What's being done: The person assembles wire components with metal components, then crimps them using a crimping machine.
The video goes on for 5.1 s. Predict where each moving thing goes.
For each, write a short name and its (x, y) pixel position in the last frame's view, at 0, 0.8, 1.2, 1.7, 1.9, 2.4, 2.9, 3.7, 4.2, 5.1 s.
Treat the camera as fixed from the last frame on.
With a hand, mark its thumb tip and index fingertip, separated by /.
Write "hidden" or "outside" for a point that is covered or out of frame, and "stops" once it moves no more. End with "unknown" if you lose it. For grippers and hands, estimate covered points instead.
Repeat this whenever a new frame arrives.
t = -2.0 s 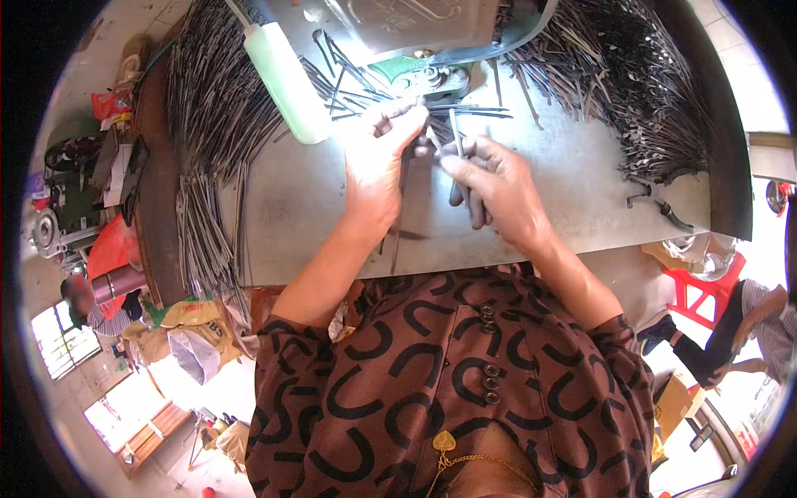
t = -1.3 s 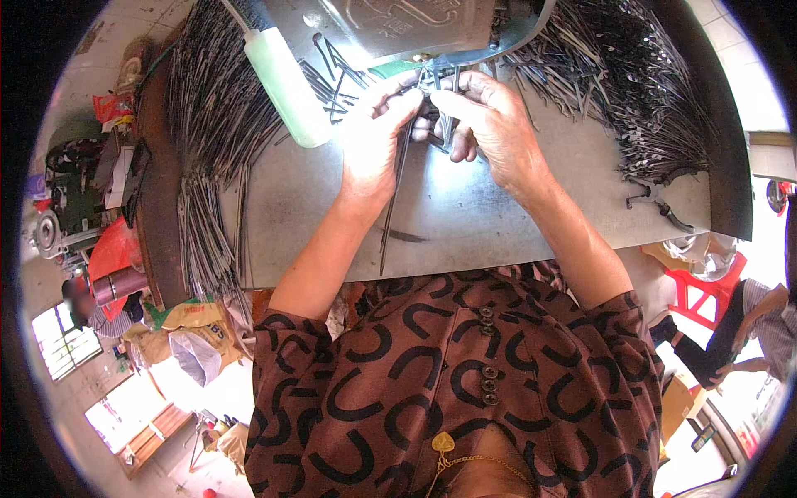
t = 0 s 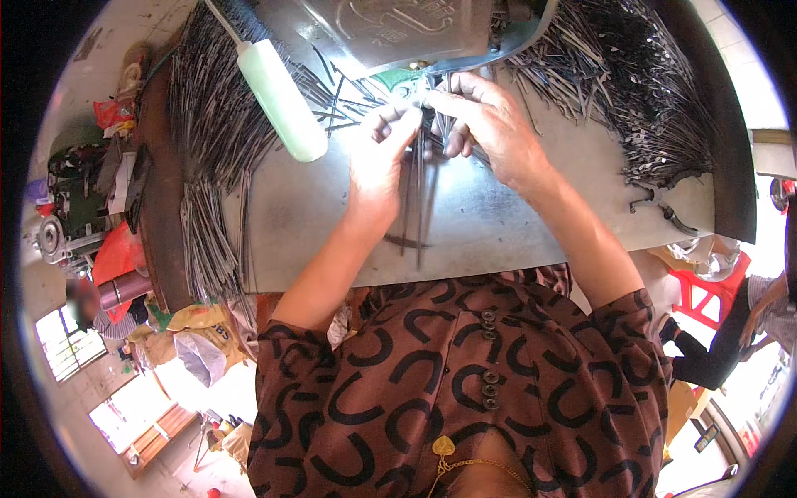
hinged V-shaped metal strut: (446, 124) (451, 134) (448, 134) (447, 129) (459, 127) (433, 129) (446, 119) (474, 73) (467, 84) (466, 84)
long dark metal rib: (420, 174) (437, 165) (433, 166) (431, 166) (446, 168) (421, 175) (429, 155) (422, 81) (410, 84) (411, 83)
left hand: (412, 115)/(409, 104) (421, 104)/(416, 86) (421, 107)/(417, 90) (423, 104)/(416, 86) (430, 104)/(420, 86) (408, 162)/(401, 132) (422, 171)/(418, 139) (376, 99)/(364, 88) (377, 97)/(374, 92) (376, 96)/(368, 92)
right hand: (438, 98)/(443, 113) (441, 118)/(449, 126) (438, 124)/(443, 127) (439, 115)/(444, 124) (448, 110)/(451, 124) (434, 121)/(432, 121) (441, 130)/(449, 123) (502, 81)/(486, 78) (502, 85)/(489, 79) (504, 74)/(488, 77)

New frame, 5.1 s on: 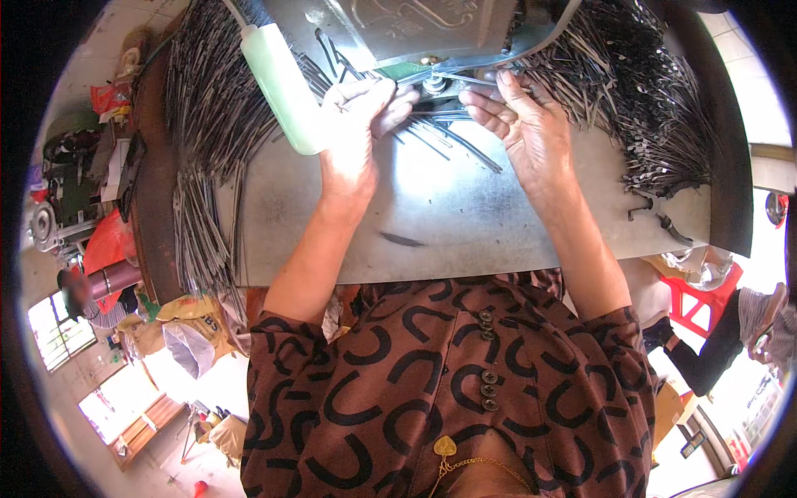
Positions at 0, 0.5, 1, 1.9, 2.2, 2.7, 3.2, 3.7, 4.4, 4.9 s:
hinged V-shaped metal strut: (473, 82) (466, 75) (361, 155) (374, 173) (380, 172) (412, 185) (400, 174) (403, 174) (365, 178) (437, 194)
long dark metal rib: (417, 77) (431, 72) (360, 147) (372, 160) (375, 161) (407, 172) (395, 168) (396, 167) (368, 166) (433, 175)
thin wire with hooked end: hidden hidden hidden hidden hidden (489, 146) (480, 179) (482, 181) (491, 179) (490, 191)
left hand: (381, 89)/(373, 84) (364, 80)/(360, 71) (332, 78)/(346, 76) (345, 89)/(355, 90) (346, 97)/(355, 90) (419, 93)/(414, 82) (423, 90)/(420, 76) (424, 91)/(422, 76) (422, 87)/(421, 85) (440, 106)/(423, 100)
right hand: (513, 75)/(496, 76) (507, 69)/(489, 68) (677, 176)/(677, 163) (667, 177)/(671, 165) (658, 172)/(658, 158) (490, 132)/(490, 117) (449, 90)/(445, 98) (451, 88)/(444, 96) (445, 92)/(445, 98) (457, 116)/(450, 118)

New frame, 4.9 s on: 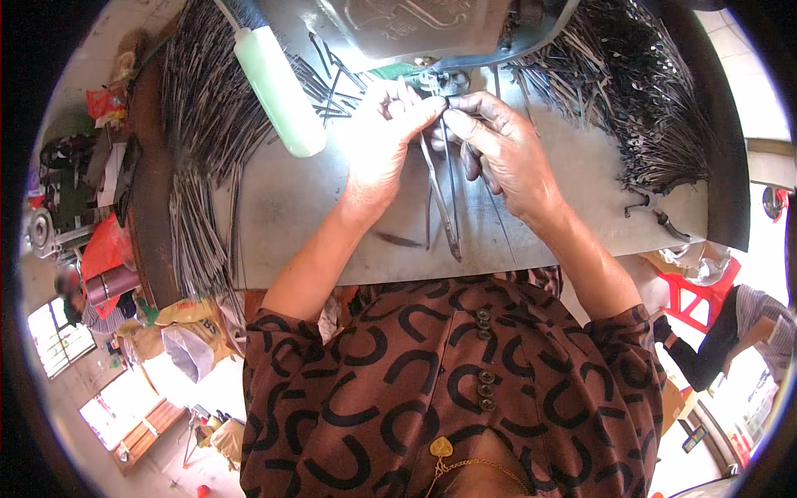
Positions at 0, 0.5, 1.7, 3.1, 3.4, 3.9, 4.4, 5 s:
hinged V-shaped metal strut: (436, 193) (444, 178) (247, 229) stops
long dark metal rib: (431, 174) (436, 165) (244, 229) stops
thin wire with hooked end: (488, 189) (487, 171) hidden hidden hidden hidden hidden hidden
narrow dark metal strip: hidden hidden (383, 131) (382, 177) (395, 174) (404, 105) (405, 103) (392, 101)
short flat metal strip: (528, 110) (528, 110) (528, 110) (542, 129) (475, 187) (458, 104) (451, 99) (428, 97)
left hand: (437, 105)/(420, 99) (432, 89)/(414, 84) (368, 146)/(375, 126) (368, 184)/(359, 178) (385, 185)/(383, 174) (415, 98)/(413, 75) (413, 93)/(418, 76) (400, 96)/(405, 81)
right hand: (454, 115)/(448, 116) (451, 100)/(442, 101) (547, 127)/(560, 120) (551, 145)/(547, 140) (495, 188)/(495, 179) (465, 116)/(462, 107) (457, 111)/(455, 103) (443, 111)/(443, 101)

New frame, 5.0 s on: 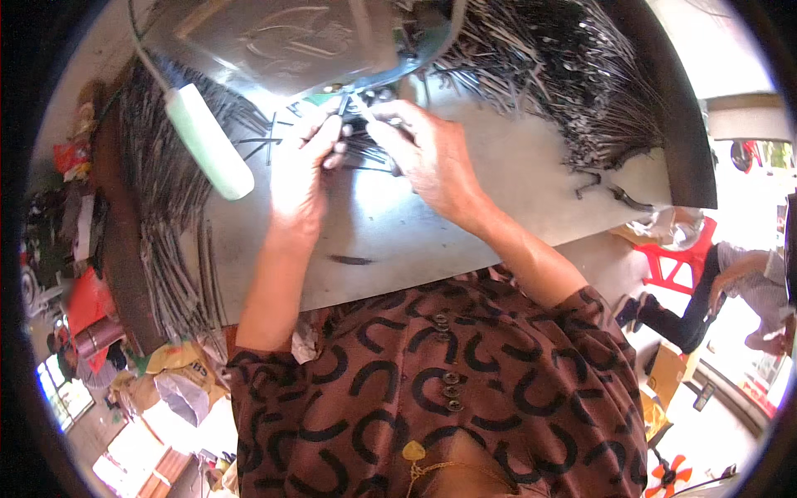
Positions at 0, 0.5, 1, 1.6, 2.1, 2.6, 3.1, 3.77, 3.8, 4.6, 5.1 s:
narrow dark metal strip: (334, 124) (350, 120) (355, 122) (355, 124) (359, 121) (377, 113) (412, 154) (422, 174) (427, 164) (397, 129) (398, 125)
short flat metal strip: (367, 116) (384, 113) (377, 114) (379, 115) (379, 113) (389, 110) (427, 153) (401, 166) (405, 157) (385, 121) (386, 120)
long dark metal rib: hidden hidden hidden hidden hidden hidden hidden (283, 143) (297, 141) (344, 193) (343, 193)
left hand: (340, 119)/(346, 103) (354, 117)/(357, 97) (355, 118)/(360, 100) (359, 119)/(364, 104) (357, 120)/(364, 104) (355, 118)/(355, 100) (348, 164)/(348, 149) (307, 135)/(325, 112) (319, 139)/(335, 116) (361, 109)/(356, 95) (358, 106)/(357, 95)
right hand: (381, 127)/(382, 117) (391, 128)/(392, 118) (385, 132)/(385, 121) (389, 131)/(387, 121) (386, 129)/(382, 120) (401, 124)/(393, 119) (444, 150)/(437, 141) (408, 182)/(404, 167) (410, 174)/(405, 158) (382, 107)/(384, 115) (381, 104)/(379, 109)

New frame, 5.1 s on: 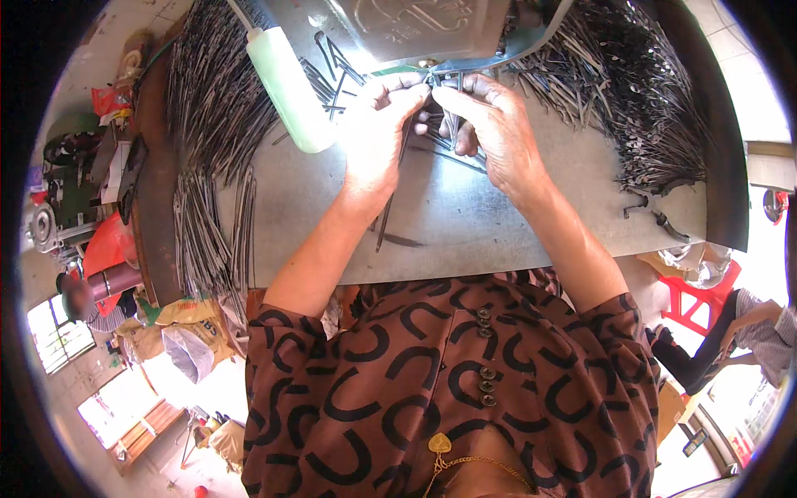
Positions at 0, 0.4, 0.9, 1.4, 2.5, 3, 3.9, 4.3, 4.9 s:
narrow dark metal strip: (458, 115) (458, 115) (456, 115) (457, 116) (461, 134) (464, 135) (470, 125) (435, 120) (459, 128)
short flat metal strip: (446, 108) (446, 109) (444, 111) (444, 112) (445, 116) (447, 117) (456, 117) (431, 109) (447, 125)
long dark metal rib: (395, 174) (398, 175) (399, 177) (414, 169) (447, 164) (450, 165) (458, 170) (416, 158) (428, 166)
left hand: (421, 90)/(419, 80) (420, 91)/(419, 77) (418, 93)/(418, 79) (418, 97)/(413, 87) (423, 96)/(421, 83) (424, 95)/(421, 82) (432, 98)/(421, 86) (414, 161)/(399, 119) (429, 169)/(425, 126)
right hand: (444, 92)/(440, 97) (446, 95)/(443, 98) (442, 93)/(438, 97) (442, 93)/(435, 99) (445, 115)/(452, 123) (447, 112)/(448, 118) (452, 105)/(448, 115) (435, 133)/(436, 128) (451, 149)/(449, 133)

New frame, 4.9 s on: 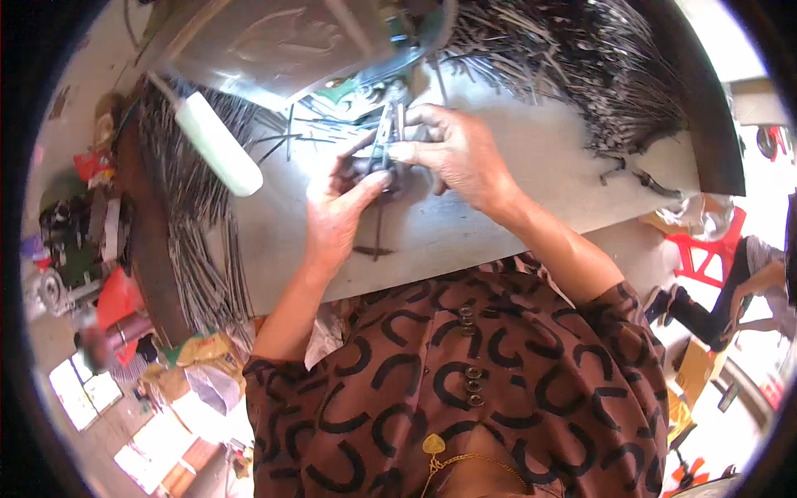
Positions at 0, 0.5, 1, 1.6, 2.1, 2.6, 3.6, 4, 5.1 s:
narrow dark metal strip: (401, 131) (404, 134) (413, 91) (410, 82) (409, 86) (404, 111) (371, 199) (357, 196) (342, 212)
short flat metal strip: (389, 131) (396, 134) (424, 94) (423, 84) (421, 87) (418, 108) (370, 218) (355, 221) (336, 234)
long dark metal rib: (380, 174) (385, 181) (359, 111) (350, 92) (352, 94) (365, 109) (361, 183) (355, 178) (343, 181)
thin wire with hooked end: hidden hidden hidden hidden hidden hidden (469, 190) (427, 176) (444, 171)
left hand: (381, 178)/(371, 136) (386, 179)/(383, 141) (326, 135)/(323, 119) (319, 115)/(317, 108) (324, 110)/(321, 104) (289, 113)/(301, 104) (362, 113)/(359, 103) (354, 107)/(351, 93) (362, 108)/(361, 104)
right hand: (395, 154)/(394, 137) (399, 149)/(404, 140) (430, 80)/(421, 79) (435, 75)/(421, 75) (438, 73)/(425, 77) (476, 99)/(475, 86) (407, 125)/(417, 113) (377, 102)/(377, 110) (380, 103)/(386, 109)

